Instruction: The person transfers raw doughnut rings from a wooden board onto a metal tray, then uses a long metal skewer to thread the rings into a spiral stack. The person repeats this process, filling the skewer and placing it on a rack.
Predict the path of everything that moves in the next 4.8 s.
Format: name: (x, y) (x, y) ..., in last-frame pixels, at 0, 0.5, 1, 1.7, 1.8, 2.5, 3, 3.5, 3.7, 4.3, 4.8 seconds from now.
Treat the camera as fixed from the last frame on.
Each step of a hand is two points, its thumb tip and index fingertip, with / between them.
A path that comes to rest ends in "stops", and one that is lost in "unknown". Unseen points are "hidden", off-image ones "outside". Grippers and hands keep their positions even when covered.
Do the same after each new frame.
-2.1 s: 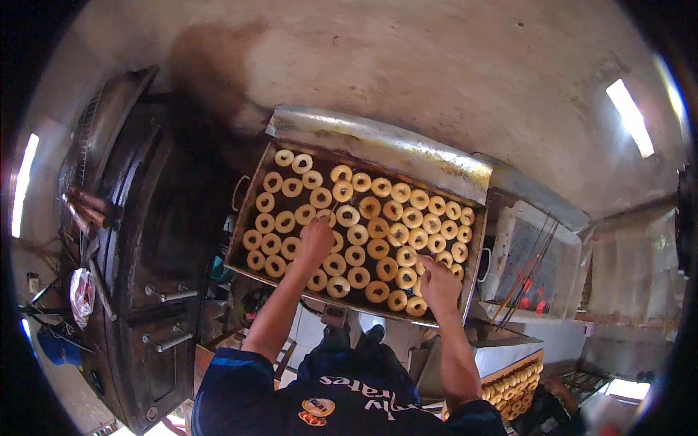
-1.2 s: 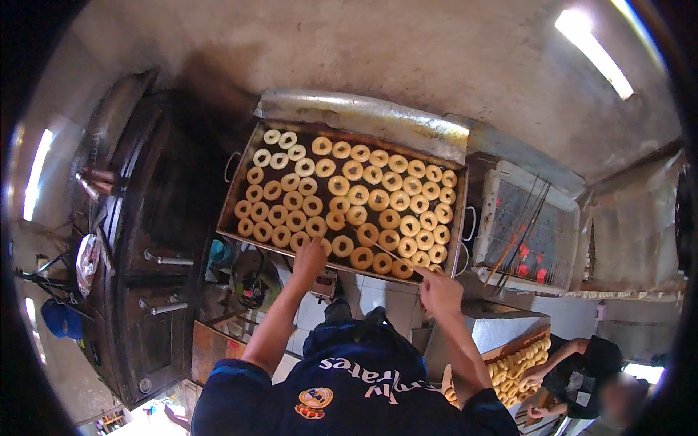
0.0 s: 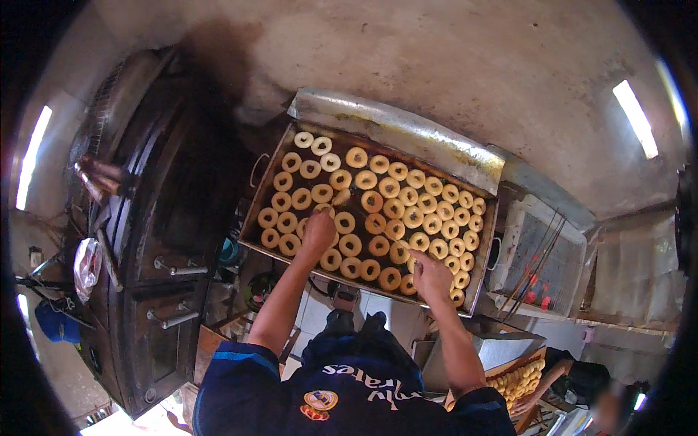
thin wooden turning stick: (335, 204) (331, 243) (343, 270) (307, 229) (310, 217) (301, 151) (299, 184) (313, 218) (313, 227) (306, 283) (288, 194)
thin wooden turning stick: (397, 240) (412, 286) (427, 302) (398, 257) (398, 249) (353, 176) (362, 220) (371, 260) (385, 283) (393, 296) (360, 220)
left hand: (328, 222)/(325, 213) (329, 260)/(329, 252) (337, 290)/(338, 280) (308, 253)/(306, 244) (307, 234)/(306, 225) (294, 155)/(296, 153) (290, 200)/(293, 191) (305, 231)/(305, 222) (308, 245)/(308, 234) (298, 263)/(297, 257) (284, 204)/(284, 198)
right hand: (421, 270)/(415, 255) (433, 298)/(425, 287) (456, 320)/(448, 308) (424, 288)/(418, 273) (418, 278)/(413, 263) (373, 208)/(367, 194) (386, 256)/(381, 238) (398, 290)/(393, 276) (407, 299)/(403, 284) (420, 314)/(413, 300) (383, 248)/(377, 233)

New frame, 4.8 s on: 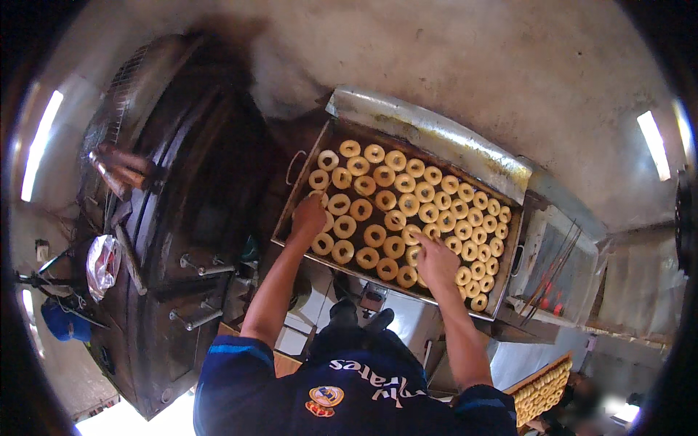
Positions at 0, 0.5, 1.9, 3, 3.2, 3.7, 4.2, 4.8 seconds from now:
thin wooden turning stick: (324, 193) (328, 229) (302, 197) (305, 246) (286, 242) (285, 258) (312, 263) (285, 339)
thin wooden turning stick: (401, 223) (402, 266) (383, 223) (377, 269) (370, 248) (355, 244) (435, 275) (365, 262)
left hand: (320, 204)/(319, 197) (324, 239)/(323, 233) (297, 216)/(295, 206) (297, 260)/(298, 252) (281, 263)/(281, 255) (276, 282)/(275, 271) (308, 290)/(305, 279) (293, 364)/(289, 353)
right hand: (422, 253)/(417, 237) (429, 289)/(422, 275) (407, 247)/(399, 232) (413, 287)/(404, 275) (393, 265)/(386, 253) (386, 255)/(377, 245) (443, 318)/(444, 310) (395, 269)/(386, 261)

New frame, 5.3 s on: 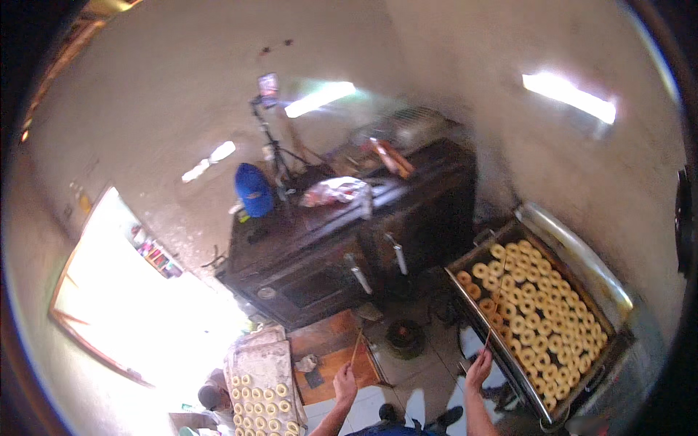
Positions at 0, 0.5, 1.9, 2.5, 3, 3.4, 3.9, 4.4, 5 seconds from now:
thin wooden turning stick: (356, 349) hidden (490, 386) (510, 409) (498, 396) (511, 389) (543, 423) outside outside
long metal skewer: (613, 417) (613, 417) (613, 417) (613, 417) (613, 417) (606, 422) (601, 410) outside outside
left hand: (348, 367)/(347, 362) (304, 377)/(305, 376) (458, 398)/(466, 392) (486, 419)/(494, 412) (474, 408)/(480, 401) (492, 400)/(497, 393) (544, 393)/(552, 383) outside outside
right hand: (480, 353)/(478, 352) (346, 382)/(344, 385) unknown

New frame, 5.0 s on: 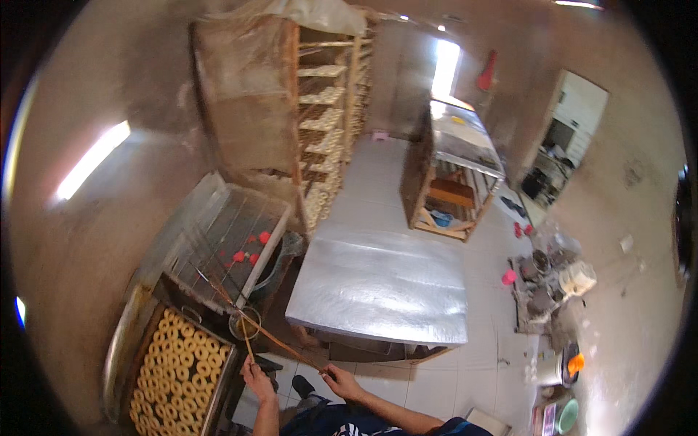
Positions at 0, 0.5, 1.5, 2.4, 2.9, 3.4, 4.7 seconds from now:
thin wooden turning stick: (248, 341) (217, 426) (214, 362) (195, 351) (185, 342) (174, 335) (180, 356)
long metal skewer: (267, 332) (273, 388) (226, 328) (251, 358) (238, 355) (221, 350) (229, 349)
stack of golden doughnut rings: hidden hidden hidden (200, 342) (196, 337) (186, 332) (198, 347)
left hand: (253, 364)/(251, 356) outside/(227, 435) (209, 363)/(208, 365) (191, 358)/(191, 359) (181, 349)/(182, 350) (170, 341)/(170, 343) (175, 362)/(176, 362)
right hand: (321, 375)/(322, 367) (324, 403)/(319, 397) (249, 304)/(243, 307) (311, 372)/(300, 364) (292, 372)/(283, 365) (269, 369)/(260, 361) (281, 346)/(270, 342)

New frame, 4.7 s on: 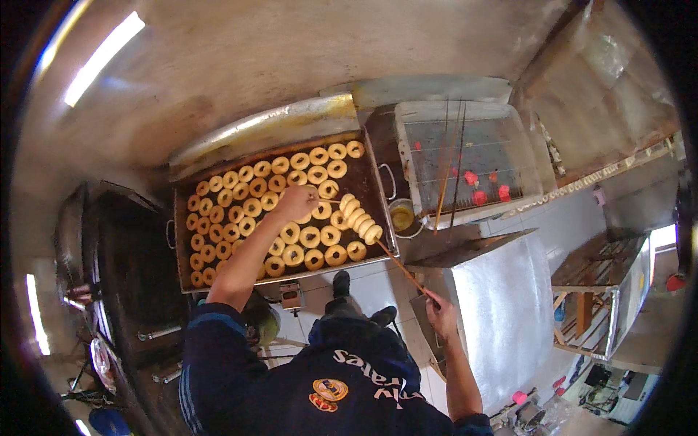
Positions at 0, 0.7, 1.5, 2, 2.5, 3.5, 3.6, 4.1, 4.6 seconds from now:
thin wooden turning stick: (328, 201) (302, 169) (275, 161) (297, 187) (291, 183) (248, 171) (256, 177) (276, 198) (261, 187)
long metal skewer: (387, 251) (374, 234) (353, 205) (385, 236) (368, 220) (345, 205) (350, 212) (364, 228) (347, 221)
stack of golden doughnut rings: (361, 219) (349, 210) (319, 177) (363, 224) (342, 204) (322, 190) (332, 198) (351, 222) (336, 216)
left hand: (317, 202)/(316, 200) (291, 179)/(289, 180) (262, 165)/(260, 165) (287, 197)/(284, 197) (277, 186)/(275, 186) (235, 176)/(237, 176) (241, 184)/(242, 183) (262, 202)/(261, 204) (252, 194)/(248, 197)
right hand: (431, 304)/(428, 291) (415, 278)/(413, 266) (407, 253)/(403, 242) (436, 267)/(431, 256) (416, 249)/(413, 240) (401, 242)/(400, 234) (403, 245)/(404, 238) (411, 250)/(411, 243) (399, 244)/(399, 236)

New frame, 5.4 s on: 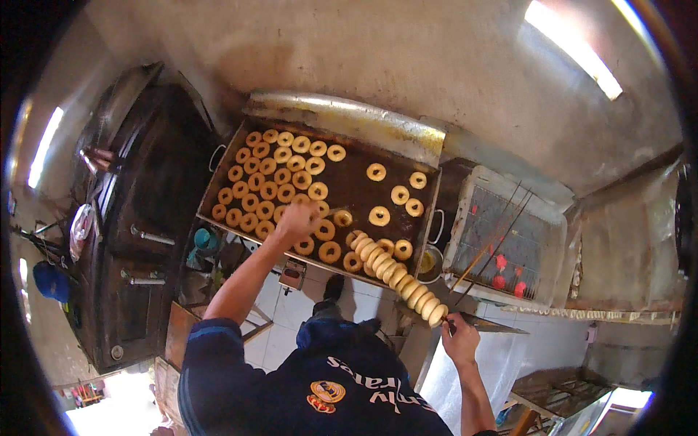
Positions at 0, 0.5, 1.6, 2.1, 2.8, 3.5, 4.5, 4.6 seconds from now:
thin wooden turning stick: (332, 210) (311, 200) (268, 153) (215, 252) (220, 250) (375, 229) (380, 241) (372, 246)
long metal skewer: (405, 283) (378, 250) (344, 212) (338, 190) (317, 190) (541, 262) stops
long metal skewer: (496, 251) (496, 251) (496, 251) (496, 251) (496, 251) (496, 251) (475, 312) (438, 330)
stack of golden doughnut rings: (397, 278) (371, 244) (336, 206) (332, 179) (314, 183) (545, 257) stops
left hand: (318, 218)/(315, 215) (302, 200)/(300, 199) (249, 160)/(250, 156) (204, 266)/(205, 262) (208, 275)/(212, 273) (343, 242)/(346, 241) (364, 244)/(364, 241) (363, 246)/(363, 244)
right hand: (444, 322)/(448, 319) (420, 289)/(423, 283) (391, 265)/(394, 262) (373, 250)/(379, 252) (339, 247)/(340, 252) (508, 290)/(509, 296) (464, 326)/(471, 317) (439, 360)/(446, 345)

